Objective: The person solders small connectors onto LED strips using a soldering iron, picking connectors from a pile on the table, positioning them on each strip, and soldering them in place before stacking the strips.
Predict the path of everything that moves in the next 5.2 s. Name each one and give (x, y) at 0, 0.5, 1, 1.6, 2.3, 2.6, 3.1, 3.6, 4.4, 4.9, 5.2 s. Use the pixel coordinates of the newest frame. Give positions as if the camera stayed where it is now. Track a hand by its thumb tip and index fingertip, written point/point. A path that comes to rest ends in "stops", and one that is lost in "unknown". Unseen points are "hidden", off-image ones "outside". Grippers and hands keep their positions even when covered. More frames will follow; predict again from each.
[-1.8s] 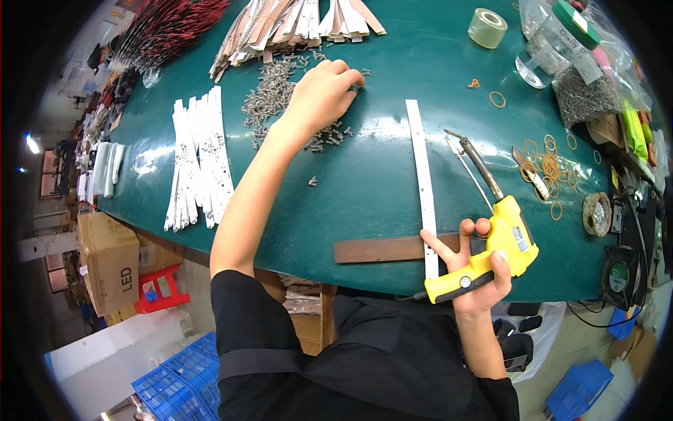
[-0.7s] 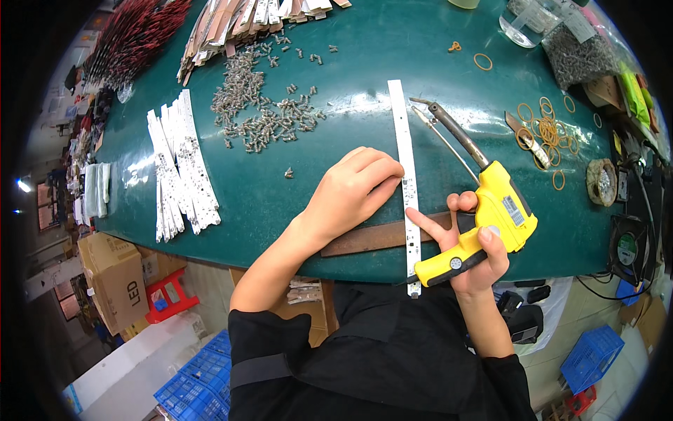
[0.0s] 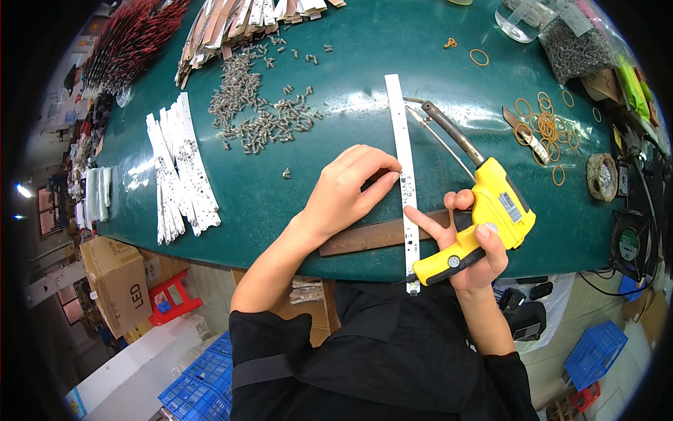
yellow soldering gun: (495, 199) (495, 197) (536, 235) (498, 252) (598, 244) (605, 232) (599, 226) (604, 236) stops
white LED strip: (407, 182) (407, 184) (409, 187) (410, 188) (400, 185) (406, 193) (401, 181) (163, 192) hidden hidden hidden
bundle of white and copper LED strips: (308, 6) (308, 6) (308, 6) (308, 6) (308, 6) (308, 6) (308, 6) (308, 6) (308, 6) outside outside
stack of white LED strips: (181, 168) (181, 168) (181, 168) (181, 168) (181, 168) (181, 168) (181, 168) (179, 168) (141, 165) (133, 172) (133, 172)
small metal connector: (401, 173) (402, 174) (397, 175) (397, 176) (386, 175) (391, 175) hidden hidden hidden hidden hidden
left hand: (391, 176)/(393, 168) (383, 187)/(396, 176) (390, 180)/(393, 169) (391, 180)/(393, 170) (383, 179)/(384, 171) (384, 181)/(384, 164) (414, 212)/(387, 205) (192, 172)/(177, 169) (150, 170)/(143, 159) outside outside
right hand: (483, 235)/(472, 177) (484, 231)/(468, 176) (515, 275)/(516, 204) (474, 290)/(494, 218) (604, 253)/(594, 220) (617, 245)/(603, 215) (598, 238)/(580, 242) (494, 202)/(486, 215) (595, 247)/(583, 252) (513, 221)/(503, 232) (526, 222)/(513, 230)

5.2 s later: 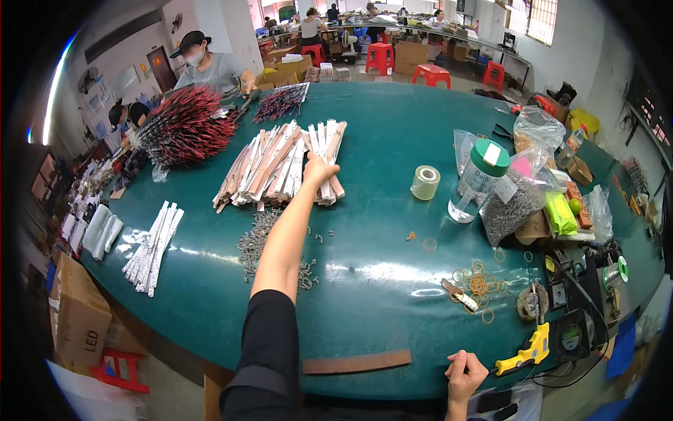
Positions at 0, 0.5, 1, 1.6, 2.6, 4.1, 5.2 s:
bundle of white and copper LED strips: (325, 160) (336, 185) (408, 289) (388, 295) (304, 217) (429, 302) (443, 296)
tan rubber band: hidden hidden (393, 320) (385, 331) (476, 324) hidden hidden
left hand: (335, 168)/(317, 158) (335, 202)/(356, 199) (404, 351)/(396, 284) (385, 335)/(386, 299) (336, 245)/(336, 208) (409, 283)/(440, 281) (448, 277)/(456, 277)
right hand: (461, 352)/(452, 360) (448, 345)/(442, 344) (409, 332)/(415, 322) (402, 339)/(408, 338) (479, 328)/(482, 329) (539, 356)/(539, 359) (593, 414)/(617, 384)

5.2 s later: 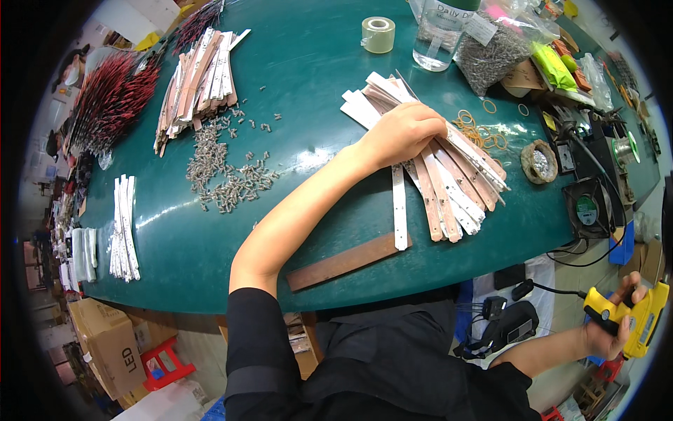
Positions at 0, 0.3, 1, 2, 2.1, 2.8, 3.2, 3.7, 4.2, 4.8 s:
yellow soldering gun: (644, 314) (631, 289) (474, 216) (417, 224) (420, 226) (421, 233) (419, 212) stops
white LED strip: hidden (397, 163) (348, 235) (335, 223) (335, 224) (342, 240) (339, 238) (343, 233) stops
bundle of white and copper LED strips: (431, 158) (423, 145) stops
small metal connector: hidden hidden hidden hidden hidden hidden (275, 187) (297, 189) (327, 213) (340, 228)
left hand: (433, 134)/(442, 133) (372, 124)/(383, 127) (340, 247)/(353, 221) (250, 205)/(233, 173) (251, 203)/(238, 174) (278, 190)/(274, 182) (274, 188)/(271, 181) (292, 189)/(296, 182) (323, 216)/(324, 208) (332, 229)/(336, 223)
right hand: (624, 320)/(644, 288) (604, 312)/(624, 266) (467, 257)/(465, 188) (427, 270)/(404, 206) (430, 272)/(408, 207) (429, 281)/(414, 213) (429, 261)/(408, 203) (418, 258)/(398, 209) (411, 253)/(395, 200) (410, 254)/(393, 199)

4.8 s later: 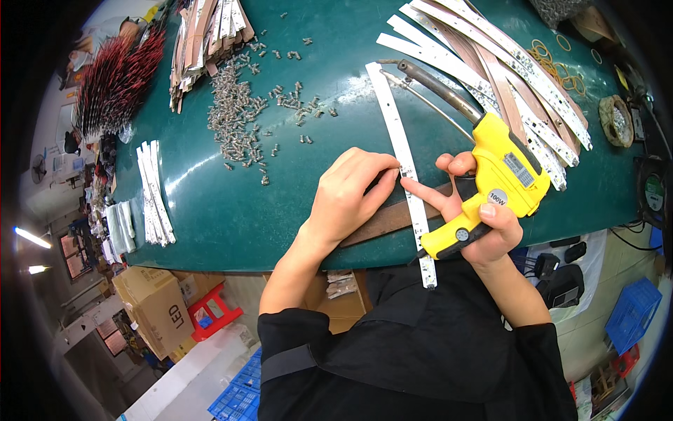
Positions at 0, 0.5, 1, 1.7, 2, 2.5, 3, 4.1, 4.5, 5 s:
yellow soldering gun: (502, 160) (502, 159) (501, 161) (501, 161) (511, 163) (529, 168) (548, 173) (534, 233) (526, 182) (498, 172)
small metal connector: (400, 169) (403, 170) (400, 172) (399, 171) (400, 170) (397, 169) (448, 116) (380, 158) (373, 165) (385, 169)
left hand: (389, 171)/(395, 164) (391, 176)/(399, 169) (390, 178)/(395, 167) (391, 176)/(391, 165) (388, 174)/(391, 166) (385, 173)/(390, 167) (390, 170)/(392, 159) (379, 165)/(380, 150) (369, 168)/(371, 157) (375, 173)/(379, 165)

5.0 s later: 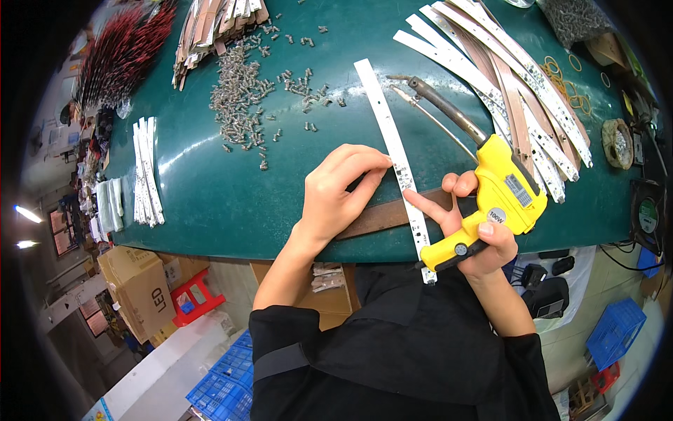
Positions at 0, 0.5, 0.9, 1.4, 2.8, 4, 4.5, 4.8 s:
yellow soldering gun: (503, 179) (501, 178) (500, 178) (501, 177) (540, 239) (532, 210) (526, 218) (531, 230)
white LED strip: (402, 169) (402, 170) (403, 171) (406, 175) (420, 170) (414, 164) stops
small metal connector: (390, 164) (392, 165) (394, 166) (396, 165) (404, 157) (403, 148) (407, 152) (401, 151)
left hand: (378, 168)/(384, 160) (380, 169)/(384, 160) (381, 172)/(388, 164) (381, 174)/(392, 165) (390, 166)/(400, 157) (392, 156)/(398, 148) (394, 158)/(402, 148) (394, 156)/(397, 143)

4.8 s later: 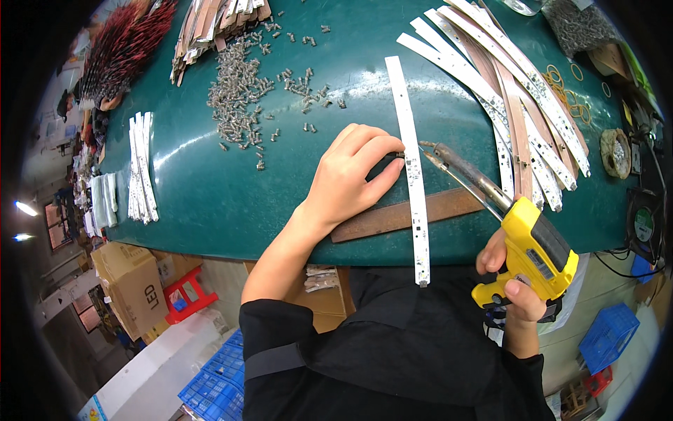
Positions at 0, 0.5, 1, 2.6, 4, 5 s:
yellow soldering gun: (529, 238) (509, 193) (515, 189) (517, 190) (519, 239) (525, 237)
white LED strip: (413, 168) (420, 172) (420, 174) (422, 176) (427, 172) hidden
small metal connector: (401, 155) (408, 170) (409, 166) (412, 167) (411, 161) hidden
left hand: (393, 159)/(397, 147) (399, 173)/(405, 166) (398, 171)/(404, 165) (403, 173)/(404, 169) (404, 164)/(405, 156) unknown
right hand: (514, 285)/(498, 239) (500, 239)/(479, 175) (510, 237)/(480, 201) (513, 240)/(490, 188) (499, 286)/(507, 213) (509, 284)/(512, 214)

